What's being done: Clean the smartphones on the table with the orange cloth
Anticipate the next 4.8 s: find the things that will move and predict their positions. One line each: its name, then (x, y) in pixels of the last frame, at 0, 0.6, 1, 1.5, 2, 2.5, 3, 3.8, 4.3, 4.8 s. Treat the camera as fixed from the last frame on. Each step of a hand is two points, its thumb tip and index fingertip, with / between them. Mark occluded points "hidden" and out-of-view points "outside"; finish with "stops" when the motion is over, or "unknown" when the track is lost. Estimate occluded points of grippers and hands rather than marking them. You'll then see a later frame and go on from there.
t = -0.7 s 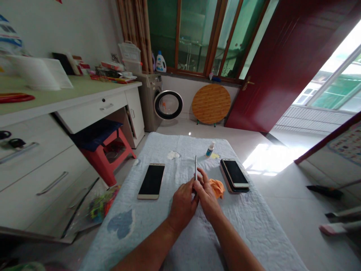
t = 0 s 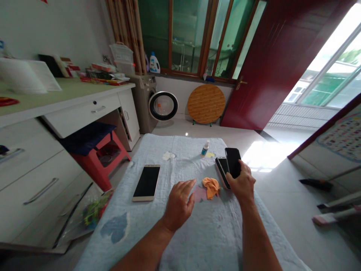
silver smartphone with black front: (234, 163) (230, 168) stops
large gold smartphone: (147, 182) (147, 182) (147, 182) (148, 181) (151, 181) (178, 185) (177, 188) (190, 191) stops
orange cloth: (212, 187) (212, 187) (212, 187) (212, 187) (205, 184) (199, 181) (196, 182) (194, 178) (185, 196) (199, 175)
left hand: (192, 194)/(197, 182) (190, 192)/(196, 182) (183, 184)/(187, 174) (160, 180)/(147, 169) (158, 179)/(150, 168) (183, 191)/(178, 175) (188, 201)/(178, 177) (191, 218)/(188, 180) (191, 214)/(187, 175) (193, 214)/(189, 182)
right hand: (230, 172)/(238, 160) (228, 175)/(233, 165) (228, 175)/(233, 164) (198, 185)/(198, 174) (204, 189)/(201, 177) (201, 182)/(198, 177) (198, 185)/(194, 181) (197, 179)/(193, 175) (193, 196)/(186, 199) (201, 175)/(199, 170)

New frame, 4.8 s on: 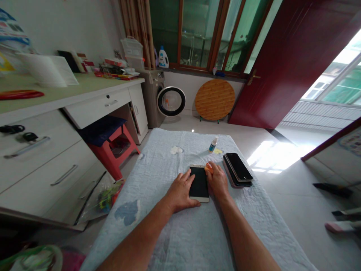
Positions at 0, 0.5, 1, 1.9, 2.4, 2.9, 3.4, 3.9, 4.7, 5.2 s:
orange cloth: (209, 169) (207, 180) (213, 202) (190, 189) (202, 194) (192, 192) (201, 174) (201, 175) (190, 171) (203, 168)
left hand: (199, 207)/(195, 176) (201, 203)/(193, 175) (200, 200)/(192, 173) (195, 200)/(192, 173) (193, 201)/(192, 173) (193, 199)/(192, 174) (199, 206)/(194, 175) (199, 203)/(195, 175) (202, 211)/(202, 184) (202, 210)/(200, 184)
right hand: (208, 170)/(206, 165) (207, 180)/(205, 179) (209, 194)/(210, 196) (195, 190)/(188, 192) (209, 195)/(204, 199) (199, 194)/(192, 198) (204, 177)/(198, 173) (204, 178)/(197, 174) (194, 176)/(188, 172) (206, 171)/(200, 168)

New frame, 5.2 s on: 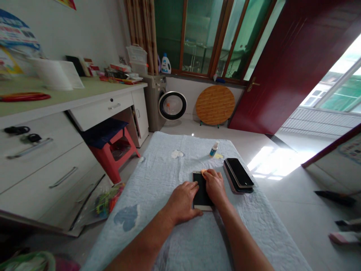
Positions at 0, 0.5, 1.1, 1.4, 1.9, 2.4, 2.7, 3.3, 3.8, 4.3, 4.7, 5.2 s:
large gold smartphone: (202, 190) (207, 199) (204, 191) (197, 184) (195, 181) (196, 182) (195, 182) (195, 183) stops
orange cloth: (204, 172) (198, 175) (208, 174) (206, 180) (209, 177) (212, 173) (203, 177) (205, 179) (198, 165) (185, 164) (196, 164) (188, 164)
left hand: (202, 216)/(201, 189) (208, 228)/(207, 201) (205, 215)/(203, 191) (199, 206)/(197, 184) (195, 201)/(194, 180) (196, 202)/(195, 181) (196, 202)/(195, 181) (195, 202)/(195, 181) (194, 202)/(194, 181) (194, 202)/(195, 182) (194, 202)/(194, 181) (194, 202)/(194, 184)
right hand: (206, 176)/(201, 173) (200, 177)/(196, 175) (210, 176)/(207, 174) (208, 182)/(204, 181) (208, 190)/(207, 194) (211, 174)/(210, 169) (205, 177)/(201, 176) (206, 179)/(203, 181) (200, 164)/(198, 166) (186, 165)/(185, 167) (196, 164)/(195, 166) (189, 165)/(187, 167)

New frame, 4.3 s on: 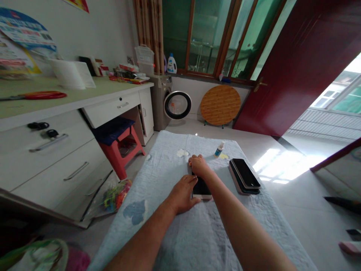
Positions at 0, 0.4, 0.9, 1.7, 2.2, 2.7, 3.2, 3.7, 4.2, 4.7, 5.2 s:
orange cloth: (190, 163) (201, 164) (194, 163) (196, 163) (201, 169) (199, 185) (200, 164) (189, 166) (199, 162) (207, 170) (209, 193)
left hand: (199, 201)/(200, 181) (199, 200)/(199, 180) (199, 201)/(199, 183) (199, 200)/(199, 189) (200, 200)/(199, 189) (199, 199)/(199, 186) (199, 199)/(200, 187) (199, 198)/(201, 188) (198, 198)/(199, 187) stops
right hand: (191, 164)/(190, 166) (201, 163)/(200, 166) (194, 165)/(192, 166) (197, 166)/(194, 167) (200, 174)/(197, 175) (198, 190)/(195, 192) (203, 166)/(199, 167) (192, 165)/(189, 166) (202, 164)/(198, 163) (209, 171)/(207, 170) (212, 194)/(208, 195)

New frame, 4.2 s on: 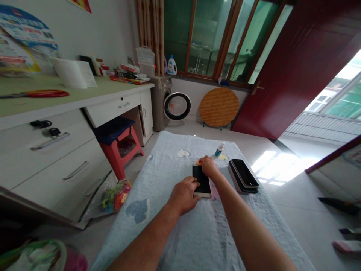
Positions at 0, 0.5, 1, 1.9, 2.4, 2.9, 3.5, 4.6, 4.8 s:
orange cloth: (200, 163) (208, 170) (210, 193) (204, 165) (192, 178) (190, 167) (191, 176) (208, 168) (209, 177)
right hand: (203, 164)/(199, 163) (210, 171)/(207, 170) (213, 194)/(209, 194) (206, 166)/(202, 166) (193, 175)/(190, 177) (193, 167)/(190, 169) (192, 177)/(190, 178) (209, 169)/(207, 171) (211, 177)/(208, 180)

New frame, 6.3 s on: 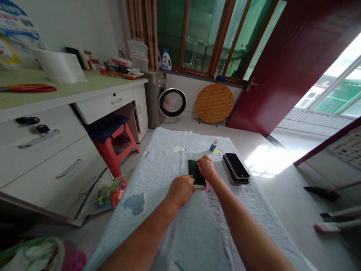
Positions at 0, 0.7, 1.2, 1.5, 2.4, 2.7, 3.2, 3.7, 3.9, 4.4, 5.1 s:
orange cloth: (199, 163) (196, 165) (189, 161) (190, 173) (198, 159) (193, 171) (186, 162) (187, 158) (186, 161) (190, 160) (195, 157)
right hand: (200, 164)/(197, 165) (198, 165)/(194, 168) (191, 161)/(187, 162) (191, 174)/(186, 175) (199, 160)/(196, 162) (195, 171)/(190, 174) (188, 162)/(185, 165) (189, 158)/(186, 160) (189, 161)/(185, 164) (187, 173)/(186, 175) (198, 157)/(194, 159)

